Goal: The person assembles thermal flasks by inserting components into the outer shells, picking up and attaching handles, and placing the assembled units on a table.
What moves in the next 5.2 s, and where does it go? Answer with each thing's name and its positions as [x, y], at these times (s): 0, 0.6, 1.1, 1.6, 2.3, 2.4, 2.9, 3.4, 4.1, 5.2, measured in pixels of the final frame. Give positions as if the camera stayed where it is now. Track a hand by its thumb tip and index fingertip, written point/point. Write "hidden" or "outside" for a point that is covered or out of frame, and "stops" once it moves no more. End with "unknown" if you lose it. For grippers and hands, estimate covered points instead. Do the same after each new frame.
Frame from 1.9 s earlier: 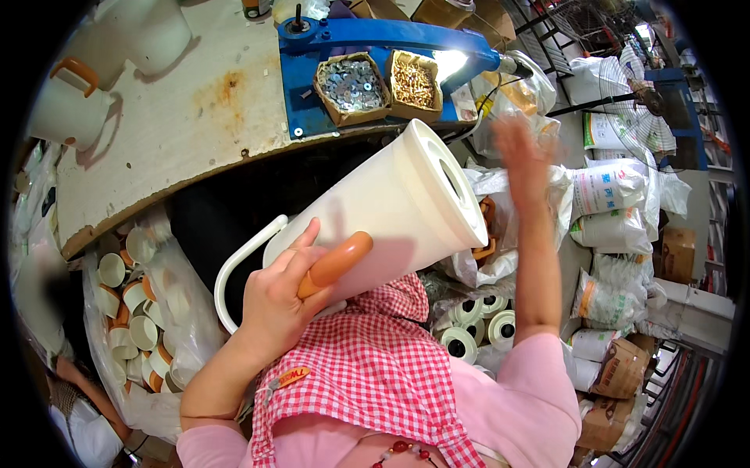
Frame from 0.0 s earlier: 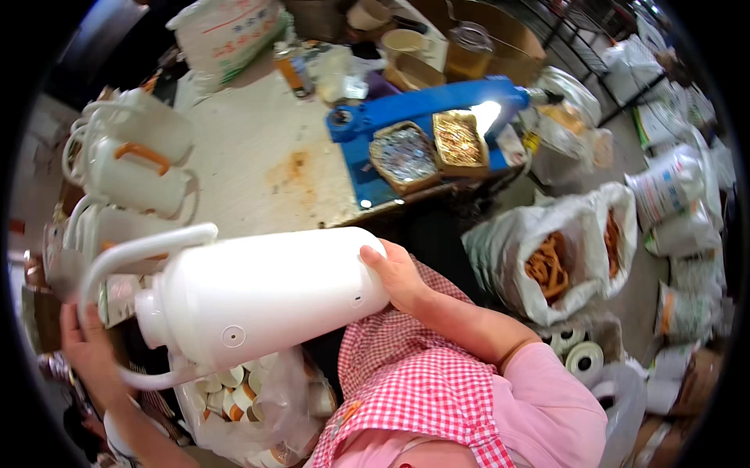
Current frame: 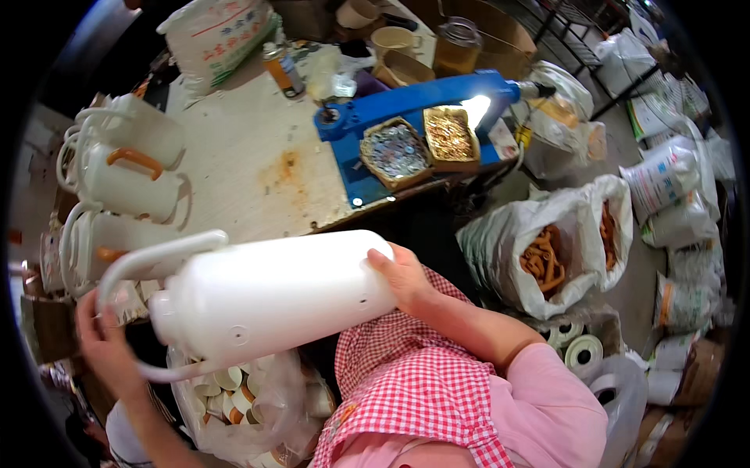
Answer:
white flask shell with white carrying loop: [275, 295] [382, 274] [382, 281] [372, 279] [376, 277] [378, 278] [375, 277] [373, 282] [300, 146] [382, 119]
small brass rivet: hidden hidden [415, 110] [355, 113] [356, 104] [356, 104] [356, 104] hidden hidden hidden
left hand: [104, 305]/[94, 291] [284, 289]/[275, 273] [291, 281]/[288, 259] [293, 281]/[287, 262] [291, 279]/[287, 260] [292, 279]/[288, 260] [293, 281]/[287, 261] [285, 282]/[285, 268] [181, 186]/[192, 178] [274, 128]/[292, 135]
right hand: [368, 248]/[360, 246] [474, 139]/[480, 136] [414, 103]/[412, 104] [346, 99]/[344, 102] [403, 166]/[403, 163] [403, 164]/[401, 159] [369, 109]/[366, 108] [360, 102]/[355, 102] [377, 107]/[382, 99] [478, 92]/[477, 89]

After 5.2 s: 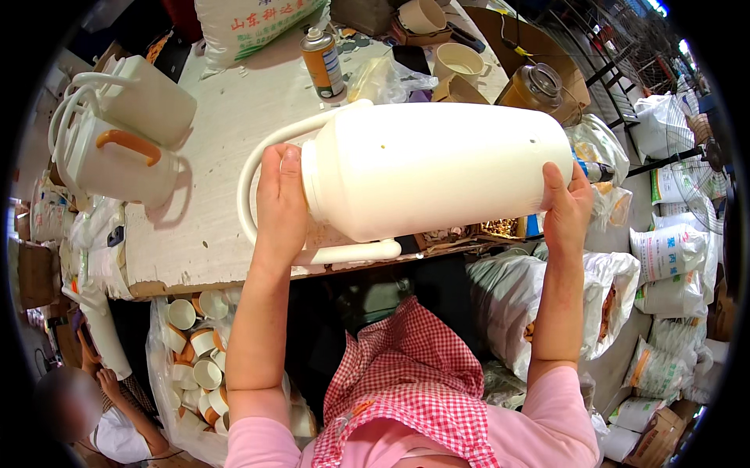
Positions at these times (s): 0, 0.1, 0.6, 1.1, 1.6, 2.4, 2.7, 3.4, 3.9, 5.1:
white flask shell with white carrying loop: [434, 167] [431, 171] [433, 162] [400, 141] [403, 133] [441, 194] [433, 198] [435, 196] [432, 198] [441, 159]
orange plastic handle: hidden hidden hidden hidden [564, 330] [511, 175] [480, 166] [394, 133] [398, 132] [416, 32]
left hand: [289, 147]/[310, 157] [287, 153]/[306, 163] [369, 130]/[361, 92] [330, 117]/[326, 85] [330, 109]/[329, 82] [413, 169]/[384, 118] [413, 160]/[386, 115] [417, 164]/[387, 121] [413, 163]/[390, 136] [375, 50]/[352, 53]
right hand: [551, 162]/[545, 151] [543, 163]/[539, 154] [581, 191]/[569, 184] [523, 323]/[528, 312] [568, 327]/[572, 327] [412, 124]/[418, 104] [397, 106]/[412, 119] [380, 126]/[412, 114] [387, 122]/[415, 109] [583, 191]/[574, 191]

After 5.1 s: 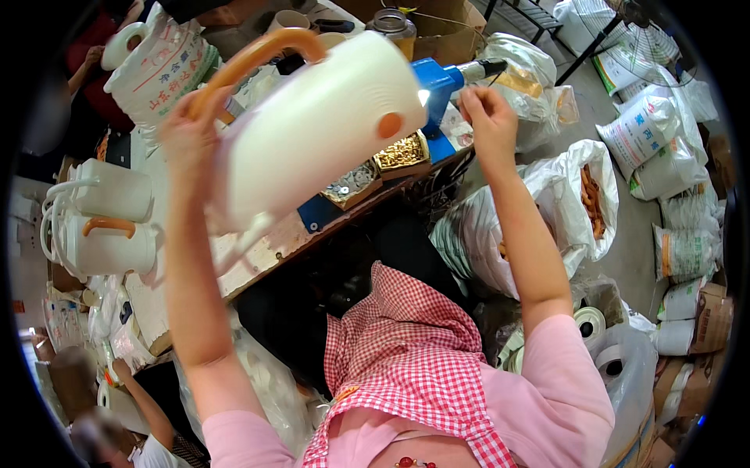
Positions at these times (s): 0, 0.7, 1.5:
white flask shell with white carrying loop: [314, 131] [247, 272] [248, 275]
orange plastic handle: [250, 58] [174, 271] [198, 271]
left hand: [226, 87]/[221, 95] [163, 309]/[169, 304] [175, 310]/[177, 301]
right hand: [465, 93]/[460, 99] [409, 131]/[411, 129] [268, 135]/[267, 132]

